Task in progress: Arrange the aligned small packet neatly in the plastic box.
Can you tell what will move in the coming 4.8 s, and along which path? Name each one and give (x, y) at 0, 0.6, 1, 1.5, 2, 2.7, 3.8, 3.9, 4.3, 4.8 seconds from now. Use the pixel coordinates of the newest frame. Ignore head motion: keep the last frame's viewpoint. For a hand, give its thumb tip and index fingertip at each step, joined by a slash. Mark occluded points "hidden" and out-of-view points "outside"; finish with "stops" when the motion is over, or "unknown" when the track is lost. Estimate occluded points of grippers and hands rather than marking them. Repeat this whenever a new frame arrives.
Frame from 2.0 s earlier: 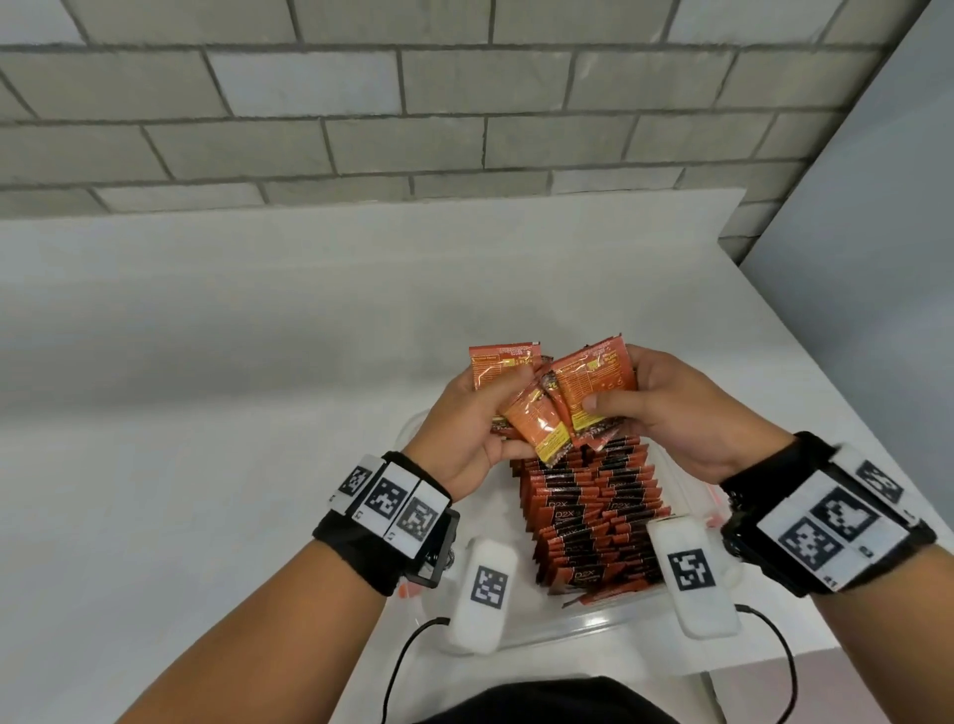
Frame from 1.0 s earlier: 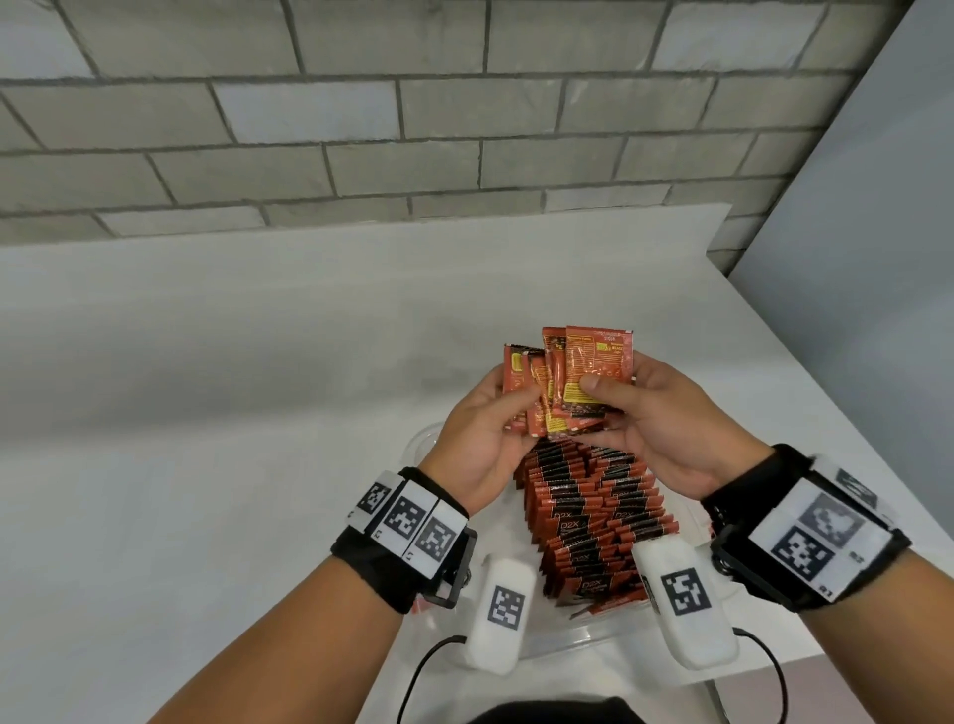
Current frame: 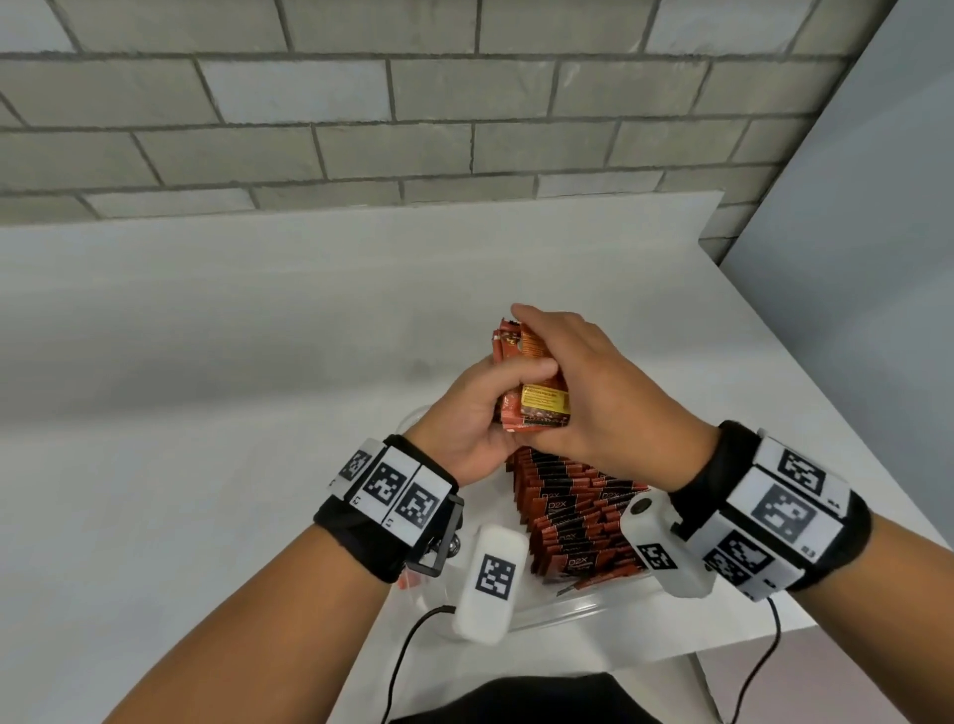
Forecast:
bunch of orange coffee packets: (529, 379) (537, 380) (532, 388) (511, 380) (493, 356) (469, 356) (484, 368) (488, 369) (504, 376) (493, 365)
orange coffee packet: hidden hidden hidden (575, 351) (551, 354) (614, 542) hidden hidden hidden hidden
orange coffee packet: hidden hidden hidden hidden hidden (473, 358) (489, 370) (492, 371) (526, 387) (559, 377)
left hand: (549, 356)/(571, 355) (552, 355)/(576, 356) (542, 393)/(558, 375) (516, 341)/(541, 342) (534, 366)/(535, 314) (496, 337)/(497, 311) (502, 347)/(511, 325) (500, 345)/(513, 328) (546, 380)/(542, 331) (536, 396)/(538, 328)
right hand: (507, 439)/(511, 307) (505, 443)/(515, 310) (496, 442)/(511, 319) (558, 363)/(568, 351) (566, 366)/(564, 334) (620, 515)/(604, 523) (580, 565)/(592, 570) (579, 576)/(588, 570) (574, 387)/(582, 375) (574, 369)/(570, 342)

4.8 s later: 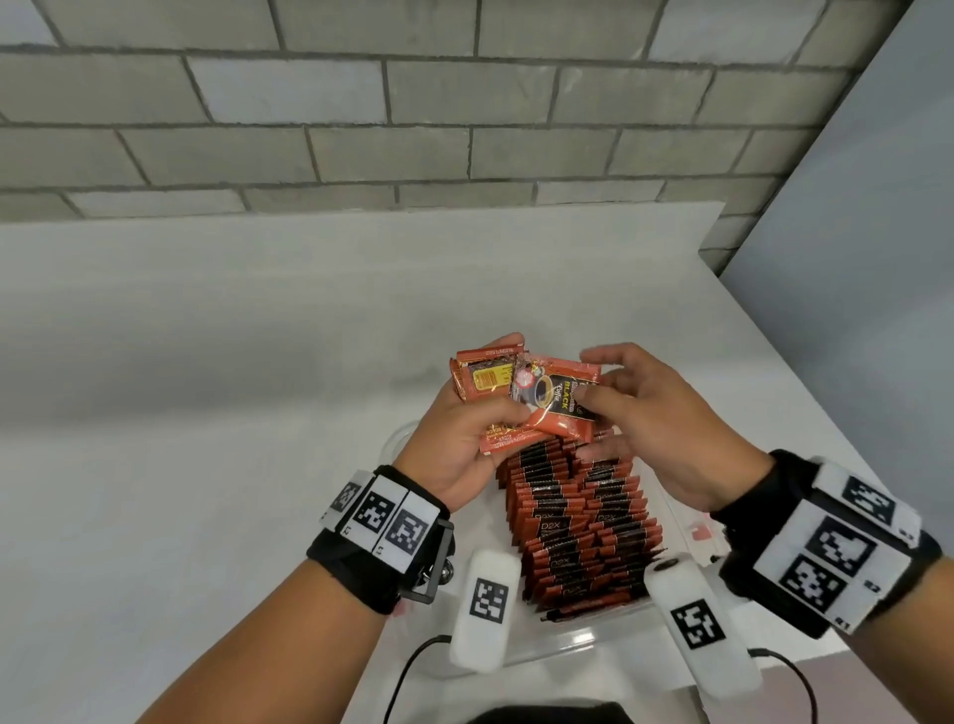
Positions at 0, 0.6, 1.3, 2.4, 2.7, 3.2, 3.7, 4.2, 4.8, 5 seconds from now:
bunch of orange coffee packets: (486, 382) (490, 400) (496, 404) (508, 404) (504, 420) (487, 425) (497, 435) (483, 421) (491, 421) (493, 422)
orange coffee packet: (555, 396) (666, 555) hidden hidden hidden hidden hidden hidden hidden hidden
orange coffee packet: hidden (496, 406) (502, 410) (552, 431) (579, 419) (536, 412) (552, 430) (598, 592) hidden hidden
left hand: (530, 415)/(534, 344) (512, 384)/(521, 350) (518, 389)/(530, 355) (556, 415)/(557, 374) (516, 382)/(545, 379) (508, 378)/(542, 385) (534, 414)/(556, 398) (495, 408)/(518, 380) (502, 406)/(526, 377) (508, 406)/(529, 379)
right hand: (570, 388)/(566, 359) (667, 536)/(643, 552) (660, 553)/(659, 572) (573, 425)/(571, 390) (579, 387)/(544, 353) (567, 430)/(542, 427) (570, 419)/(556, 368) (614, 571)/(608, 579) (590, 596)/(587, 603) (589, 595)/(588, 598)

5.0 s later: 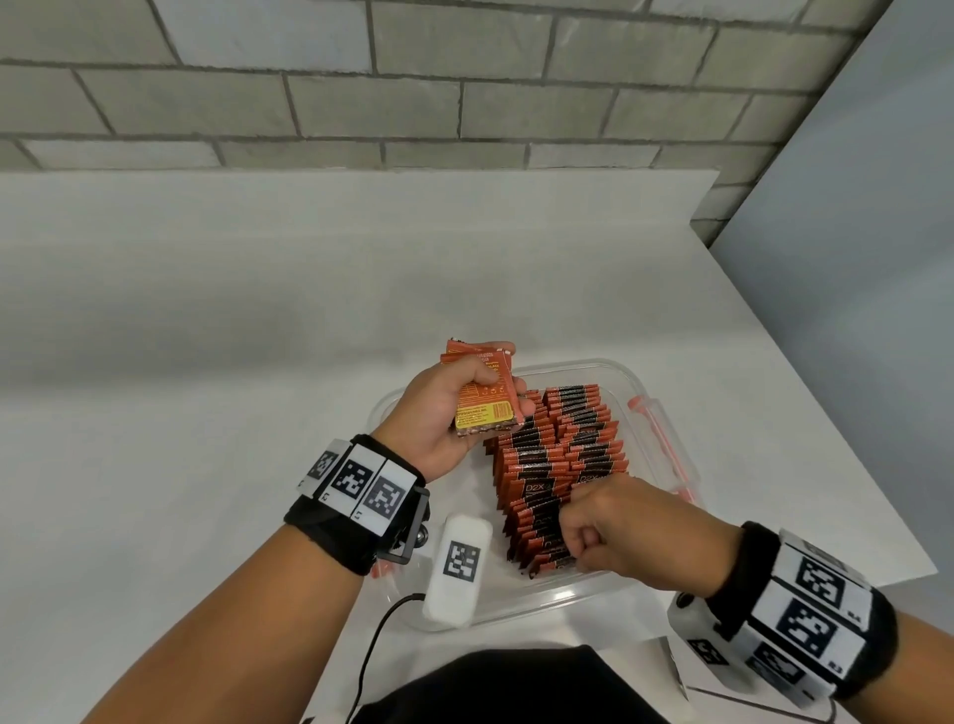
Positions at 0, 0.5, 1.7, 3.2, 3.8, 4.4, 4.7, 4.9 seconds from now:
bunch of orange coffee packets: (481, 388) (510, 408) (476, 368) (471, 380) (486, 386) (487, 399) (470, 363) (476, 371)
orange coffee packet: (483, 393) (516, 416) (547, 372) hidden hidden hidden hidden hidden
orange coffee packet: hidden hidden hidden (472, 382) (487, 389) (525, 371) (515, 392) (529, 398)
left hand: (497, 373)/(518, 346) (550, 406)/(552, 379) (524, 397)/(530, 348) (496, 349)/(511, 341) (498, 373)/(517, 359) (499, 340)/(524, 359) (505, 377)/(519, 332) (524, 408)/(528, 342)
right hand: (573, 554)/(571, 557) (560, 408)/(560, 356) (565, 371)/(553, 344) (575, 556)/(579, 561) (555, 506)/(583, 506) (554, 379)/(565, 376) (549, 392)/(561, 369) (550, 387)/(555, 367)

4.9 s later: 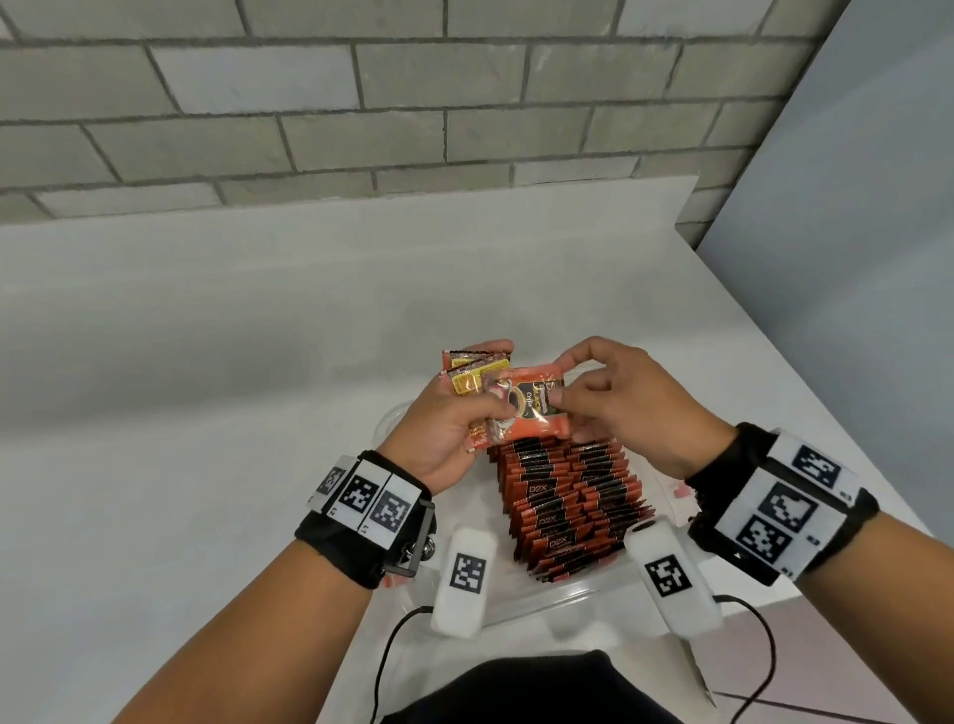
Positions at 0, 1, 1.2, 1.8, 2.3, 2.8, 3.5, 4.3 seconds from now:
bunch of orange coffee packets: (474, 381) (466, 402) (466, 403) (468, 403) (481, 396) (462, 385) (480, 378) (471, 385)
orange coffee packet: (526, 403) (566, 560) (565, 566) hidden hidden hidden hidden hidden
orange coffee packet: hidden (470, 409) (470, 410) (471, 411) (489, 409) (524, 358) (531, 405) (582, 563)
left hand: (521, 413)/(522, 350) (488, 363)/(498, 359) (486, 364)/(497, 359) (486, 366)/(497, 359) (490, 382)/(507, 365) (477, 342)/(505, 357) (523, 379)/(527, 370) (494, 364)/(501, 363)
right hand: (545, 391)/(549, 372) (574, 548)/(569, 543) (583, 546)/(582, 560) (580, 558)/(580, 558) (552, 483)/(559, 474) (545, 368)/(560, 368) (545, 386)/(522, 357) (590, 546)/(570, 552)

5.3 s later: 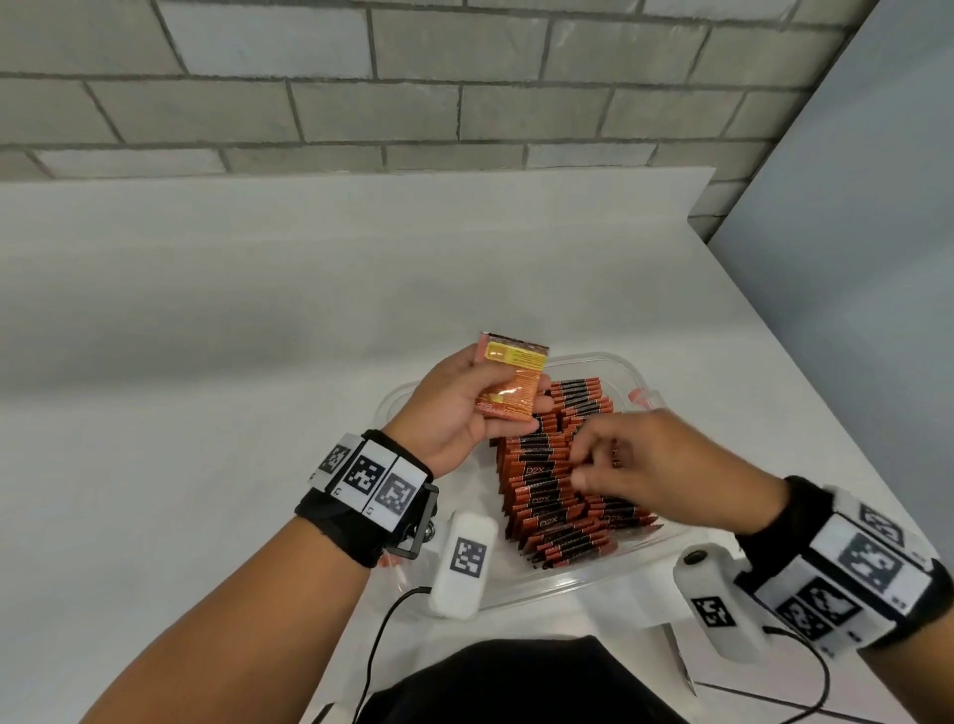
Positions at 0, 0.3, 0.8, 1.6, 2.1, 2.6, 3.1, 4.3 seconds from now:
bunch of orange coffee packets: (511, 376) (562, 371) (543, 402) (653, 508) (626, 523) hidden hidden hidden
rows of red and black packets: (560, 478) (560, 478) (560, 478) (560, 478) (560, 478) (560, 478) (560, 478) (580, 473)
left hand: (513, 366)/(533, 353) (552, 355)/(565, 360) (535, 376)/(553, 353) (511, 388)/(511, 409) (517, 395)/(519, 415) (516, 392)/(516, 412) (514, 415)/(492, 439) (540, 447)/(553, 492)
right hand: (567, 480)/(570, 469) (574, 375)/(586, 365) (572, 385)/(564, 343) (651, 485)/(626, 483) (648, 509)/(637, 526) (652, 507)/(647, 521) (655, 520)/(650, 529) (607, 430)/(596, 453)

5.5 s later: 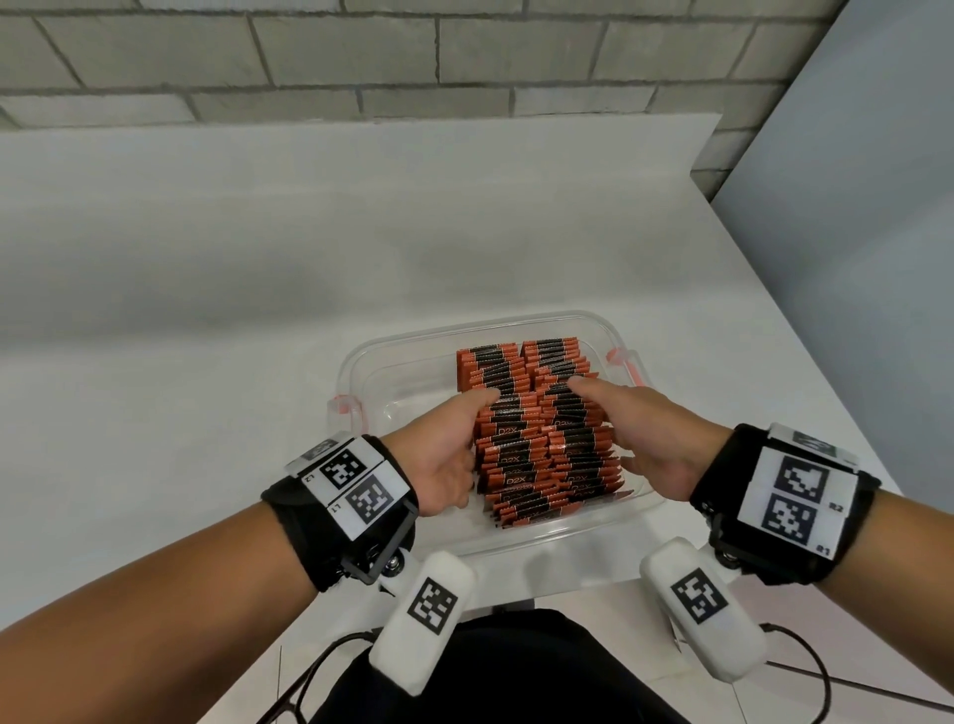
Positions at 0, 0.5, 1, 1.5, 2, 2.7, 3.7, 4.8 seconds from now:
left hand: (504, 402)/(518, 443) (486, 357)/(513, 395) (474, 337)/(510, 376) (469, 327)/(507, 369) (470, 330)/(507, 364) (515, 402)/(504, 405) (495, 390)/(492, 405) (476, 352)/(486, 379)
right hand: (565, 380)/(555, 403) (574, 352)/(583, 370) (563, 333)/(573, 364) (563, 326)/(543, 366) (558, 317)/(539, 362) (559, 319)/(539, 363) (544, 311)/(527, 334) (506, 399)/(486, 368)

